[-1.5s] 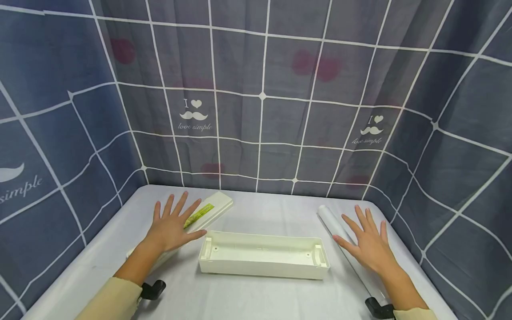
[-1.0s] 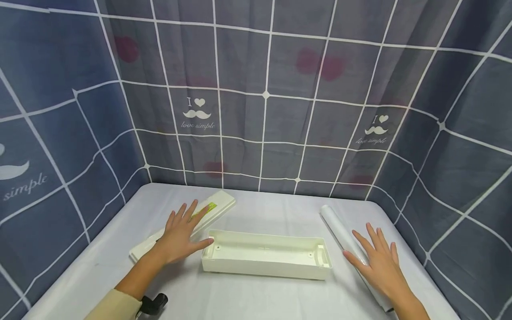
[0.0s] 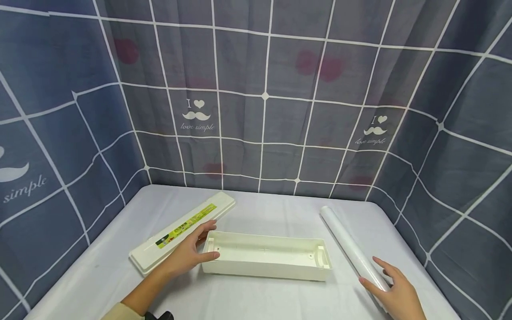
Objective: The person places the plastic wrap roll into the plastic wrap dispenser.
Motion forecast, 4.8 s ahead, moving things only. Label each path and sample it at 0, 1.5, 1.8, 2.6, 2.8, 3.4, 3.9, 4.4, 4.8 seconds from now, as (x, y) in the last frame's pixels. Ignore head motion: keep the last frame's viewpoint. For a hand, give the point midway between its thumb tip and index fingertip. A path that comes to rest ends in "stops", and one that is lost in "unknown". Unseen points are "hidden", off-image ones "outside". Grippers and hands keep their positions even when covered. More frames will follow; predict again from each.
white plastic wrap roll: (352, 252) (352, 252) (352, 252) (355, 250) (354, 249) (349, 245) (343, 240) (336, 233) (329, 228)
left hand: (215, 240) (209, 248) stops
right hand: (369, 272) (375, 285) (376, 283) (379, 277) (378, 275) (372, 267) (367, 263) (362, 255) (356, 250)

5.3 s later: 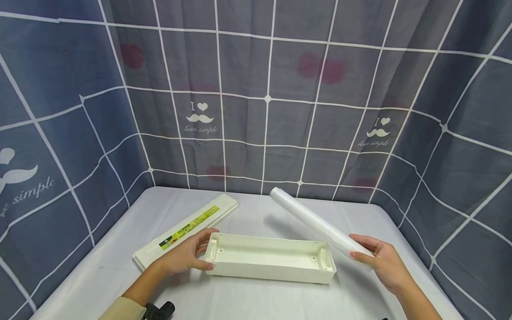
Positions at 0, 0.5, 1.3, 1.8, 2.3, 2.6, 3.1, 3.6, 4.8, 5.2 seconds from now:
white plastic wrap roll: (322, 226) (310, 228) (289, 237) (279, 246) (273, 248) (271, 250) (270, 252) stops
right hand: (351, 247) (340, 245) (325, 248) (318, 251) (311, 252) (308, 252) (305, 254) (306, 256) (306, 259) (305, 260)

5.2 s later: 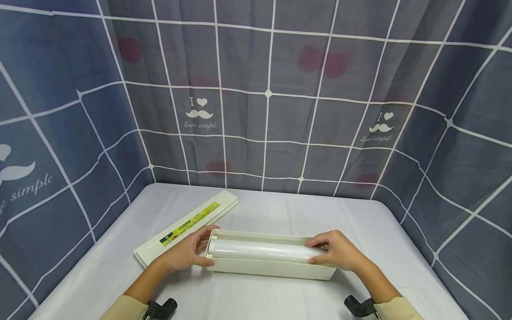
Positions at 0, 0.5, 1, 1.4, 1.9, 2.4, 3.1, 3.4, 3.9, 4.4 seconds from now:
left hand: (213, 247) (213, 247) (214, 247) (213, 247) (213, 247) (207, 247) (187, 247) (179, 250) (169, 251) (160, 253)
right hand: (306, 257) (307, 257) (315, 245) (322, 239) (327, 242) (325, 250) (323, 256) stops

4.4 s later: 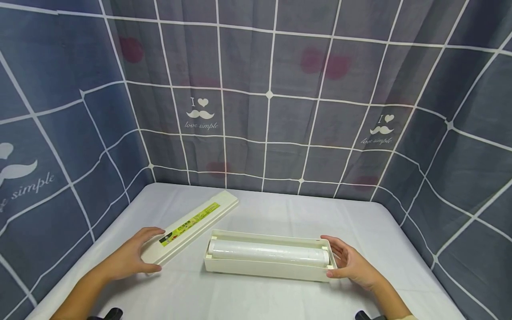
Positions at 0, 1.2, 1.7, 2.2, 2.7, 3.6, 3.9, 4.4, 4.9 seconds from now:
white dispenser lid with green label: (190, 226) (190, 226) (190, 226) (190, 225) (190, 225) (192, 222) (194, 217) (202, 215) (209, 211)
left hand: (159, 253) (153, 257) (156, 257) (155, 254) (154, 251) (155, 247) (155, 243) (162, 240) (168, 235)

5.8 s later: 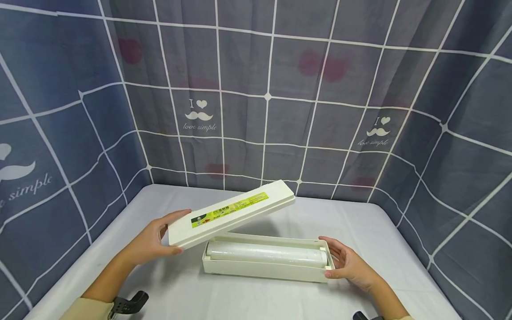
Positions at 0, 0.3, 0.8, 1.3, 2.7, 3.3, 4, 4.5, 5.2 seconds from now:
white dispenser lid with green label: (230, 212) (240, 218) (249, 226) (256, 229) (260, 237) (263, 235) (269, 237) (270, 240) (269, 243)
left hand: (183, 232) (190, 235) (197, 239) (203, 239) (206, 241) (205, 234) (210, 236) (213, 239) (215, 241)
right hand: (323, 258) (323, 258) (324, 252) (319, 234) (314, 243) (320, 243) (325, 245) (325, 249) (322, 252)

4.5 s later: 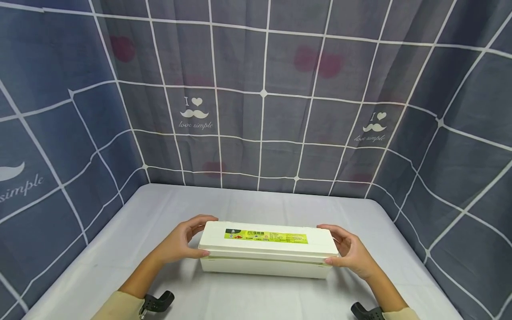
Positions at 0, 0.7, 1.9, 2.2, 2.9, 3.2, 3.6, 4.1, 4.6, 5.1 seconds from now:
left hand: (210, 238) (212, 240) (211, 243) (211, 244) (208, 248) (208, 249) (208, 248) (208, 247) stops
right hand: (322, 246) (320, 248) (318, 250) (319, 250) (320, 255) (320, 255) (320, 256) (320, 255) (319, 252) (319, 251)

